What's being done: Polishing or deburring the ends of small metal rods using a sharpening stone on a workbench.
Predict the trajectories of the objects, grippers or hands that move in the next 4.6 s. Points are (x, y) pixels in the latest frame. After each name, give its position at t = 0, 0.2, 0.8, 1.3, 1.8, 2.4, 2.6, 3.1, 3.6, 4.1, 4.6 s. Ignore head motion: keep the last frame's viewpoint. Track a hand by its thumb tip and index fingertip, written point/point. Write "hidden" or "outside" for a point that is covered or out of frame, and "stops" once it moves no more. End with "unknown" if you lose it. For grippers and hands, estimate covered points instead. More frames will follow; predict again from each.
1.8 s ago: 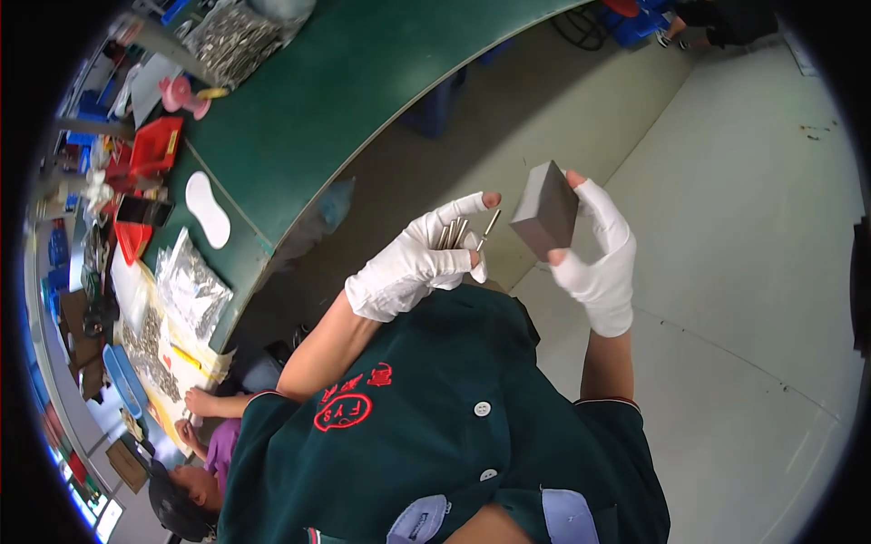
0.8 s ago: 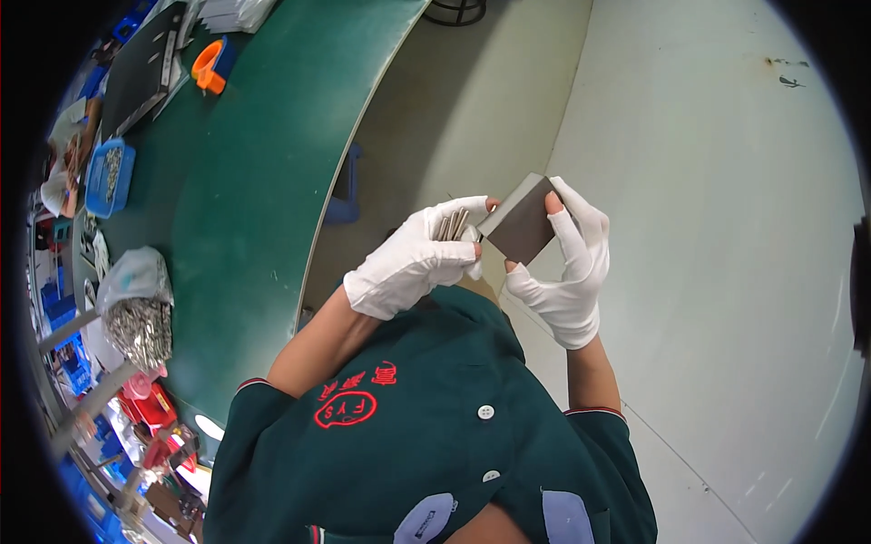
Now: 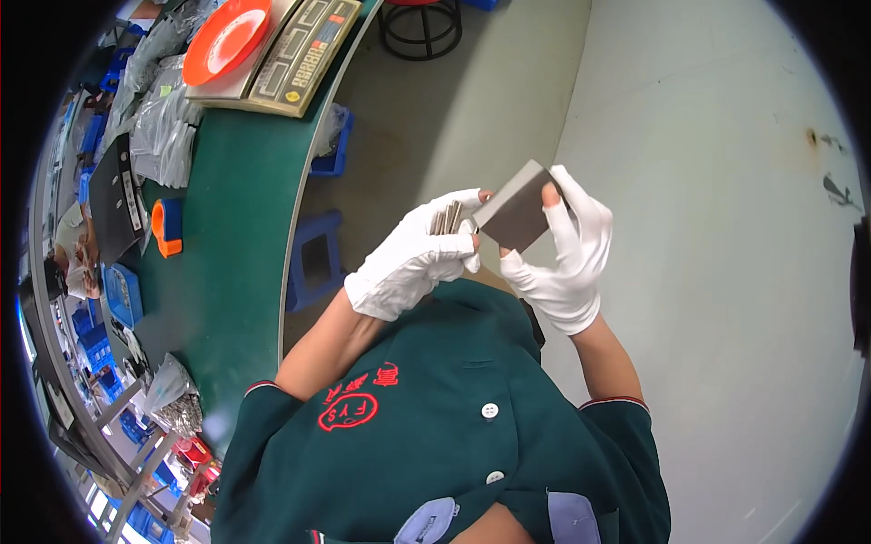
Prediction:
grey sanding block: (517, 208) (527, 135) outside outside outside outside stops
handful of small metal rods: (446, 219) (461, 156) outside outside outside outside outside outside stops
single small metal rod: (478, 228) (493, 165) outside outside outside outside outside outside stops
left hand: (481, 240)/(485, 199) (498, 170)/(497, 142) outside outside outside outside outside outside stops
right hand: (510, 239)/(545, 180) (523, 182)/(547, 109) (496, 4)/outside outside outside outside outside outside (463, 7)/(467, 9) outside outside

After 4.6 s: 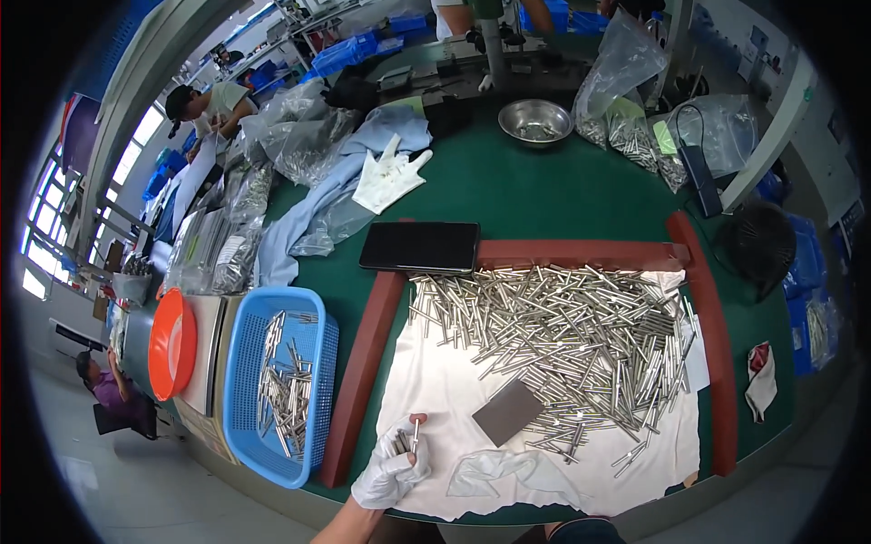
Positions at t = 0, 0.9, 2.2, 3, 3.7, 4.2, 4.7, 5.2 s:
grey sanding block: (508, 412) (508, 412) (494, 386) (482, 408) (477, 406) (477, 405) (484, 397) (487, 404)
handful of small metal rods: (400, 443) (406, 435) (440, 407) stops
single small metal rod: (415, 437) (424, 427) (463, 404) (466, 411) (464, 413) (465, 412) (463, 413) (462, 402)
left hand: (414, 456)/(422, 417) (425, 447)/(435, 404) (459, 432)/(477, 373) (460, 431)/(475, 378) (464, 430)/(478, 382) (462, 429)/(473, 378) (457, 429)/(476, 387) (453, 422)/(473, 381)
right hand: (518, 473)/(525, 472) (492, 484)/(502, 479) (506, 402)/(510, 353) (502, 421)/(486, 383) (496, 421)/(482, 380) (495, 422)/(479, 381) (499, 416)/(495, 371) (505, 417)/(493, 378)

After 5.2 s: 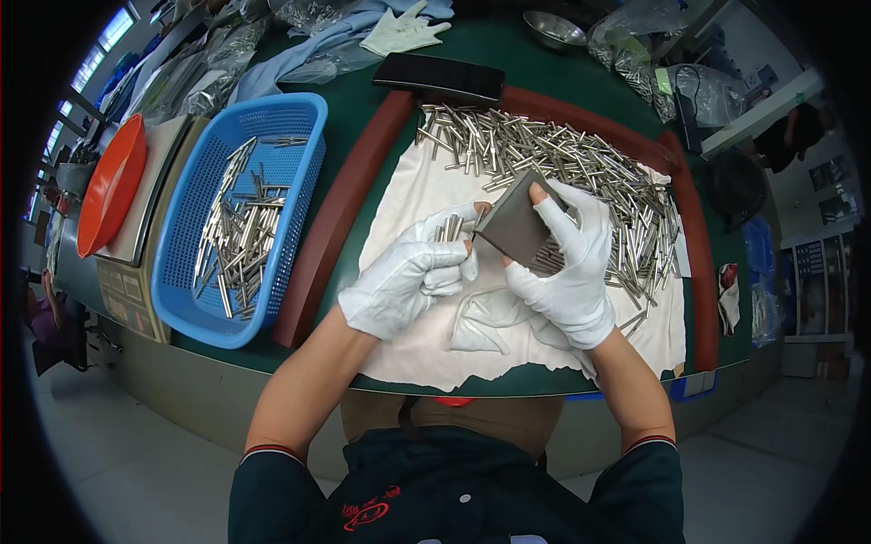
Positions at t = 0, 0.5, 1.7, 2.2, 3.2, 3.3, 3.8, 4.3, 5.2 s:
grey sanding block: (517, 218) (518, 218) (517, 220) (522, 221) (518, 226) (534, 225) (529, 224) (512, 221) (523, 224)
handful of small metal rods: (449, 230) (450, 231) (449, 234) (443, 233) (444, 239) (437, 232) (445, 235) (457, 250) (454, 245)
single small metal rod: (476, 226) (476, 227) (476, 228) (478, 227) (480, 245) (475, 222) (483, 227) (491, 257) (486, 252)
left hand: (471, 243)/(486, 209) (475, 244)/(485, 207) (472, 246)/(485, 209) (475, 244)/(485, 212) (482, 249)/(490, 218) (476, 243)/(483, 210) (476, 246)/(491, 211) (488, 257)/(493, 219) (488, 257)/(498, 222)
right hand: (517, 256)/(531, 184) (519, 256)/(530, 186) (514, 260)/(527, 191) (523, 258)/(537, 188) (518, 258)/(526, 200) (532, 259)/(543, 198) (528, 264)/(539, 196) (514, 260)/(536, 187) (527, 267)/(534, 192)

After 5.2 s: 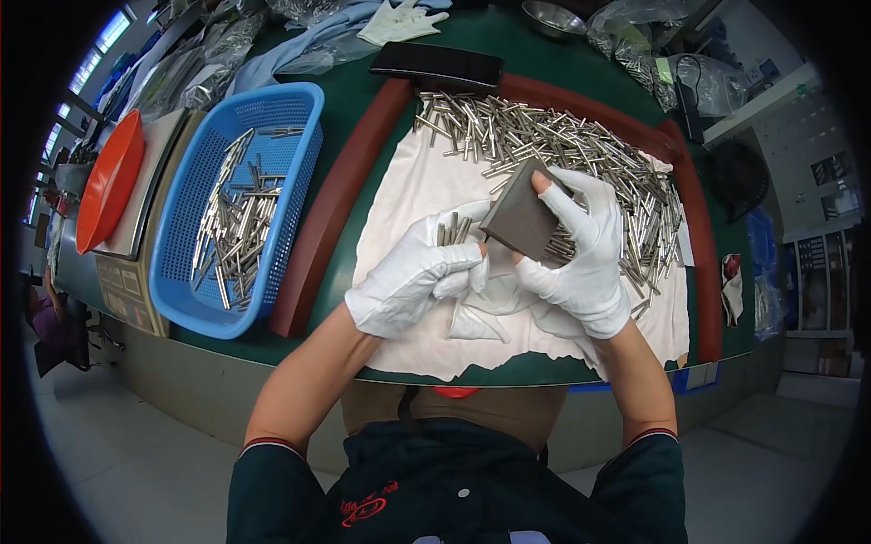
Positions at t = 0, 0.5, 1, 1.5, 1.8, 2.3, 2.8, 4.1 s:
grey sanding block: (523, 209) (521, 211) (556, 193) (549, 195) (530, 208) (523, 212) (543, 198) (547, 190)
handful of small metal rods: (453, 231) (455, 232) (444, 218) (447, 222) (449, 225) (450, 228) (440, 217) (394, 247)
single small metal rod: (486, 238) (488, 240) (479, 209) (481, 211) (483, 215) (485, 236) (474, 207) (428, 222)
left hand: (487, 243)/(497, 208) (492, 242)/(502, 207) (475, 232)/(485, 188) (474, 233)/(485, 191) (477, 231)/(489, 194) (485, 237)/(501, 222) (460, 230)/(480, 195) (419, 238)/(443, 226)
right hand: (528, 254)/(533, 176) (521, 257)/(533, 175) (547, 231)/(578, 159) (541, 235)/(568, 164) (528, 245)/(547, 171) (511, 247)/(533, 177) (538, 240)/(560, 165) (544, 222)/(568, 157)

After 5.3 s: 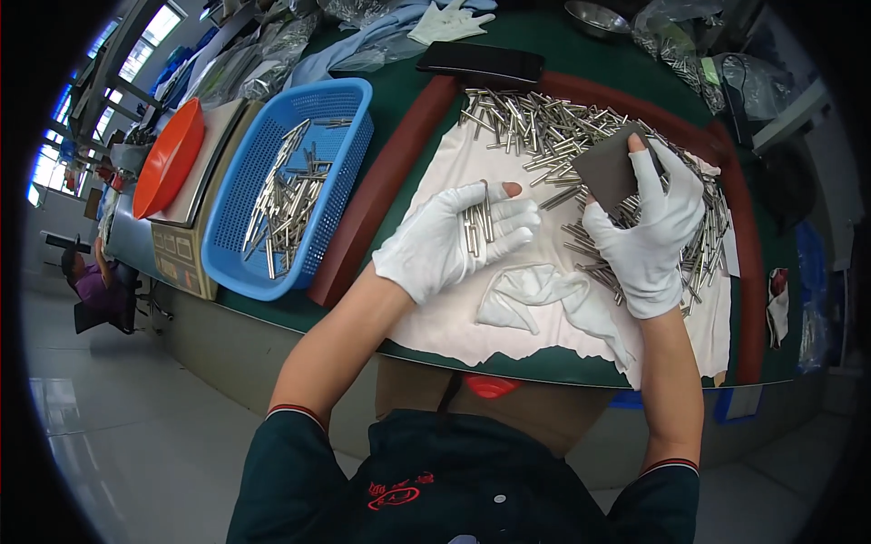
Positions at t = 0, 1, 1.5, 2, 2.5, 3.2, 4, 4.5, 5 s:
handful of small metal rods: (478, 223) (490, 212) (491, 212) (495, 214) (491, 205) (394, 208) (501, 207) stops
left hand: (481, 193)/(515, 187) (508, 221)/(521, 202) (505, 220)/(519, 207) (504, 218)/(522, 212) (496, 213)/(513, 208) (393, 220)/(421, 221) (514, 210)/(537, 208) (508, 203)/(535, 202) (515, 221)/(534, 206)

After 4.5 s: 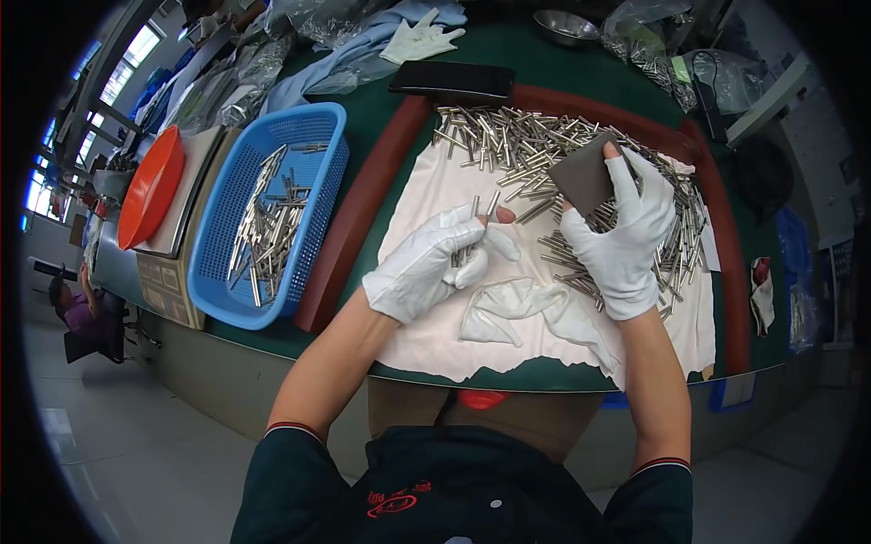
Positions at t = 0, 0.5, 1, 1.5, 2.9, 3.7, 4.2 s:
grey sanding block: (585, 174) (585, 174) (585, 174) hidden (564, 167) (529, 198) (524, 200)
single small metal rod: hidden hidden hidden hidden (469, 201) (480, 210) (484, 213)
left hand: (484, 220)/(510, 217) (492, 237)/(510, 221) (503, 241)/(512, 226) (490, 228)/(511, 224) (465, 209)/(469, 183) (487, 235)/(483, 188) (492, 238)/(489, 194)

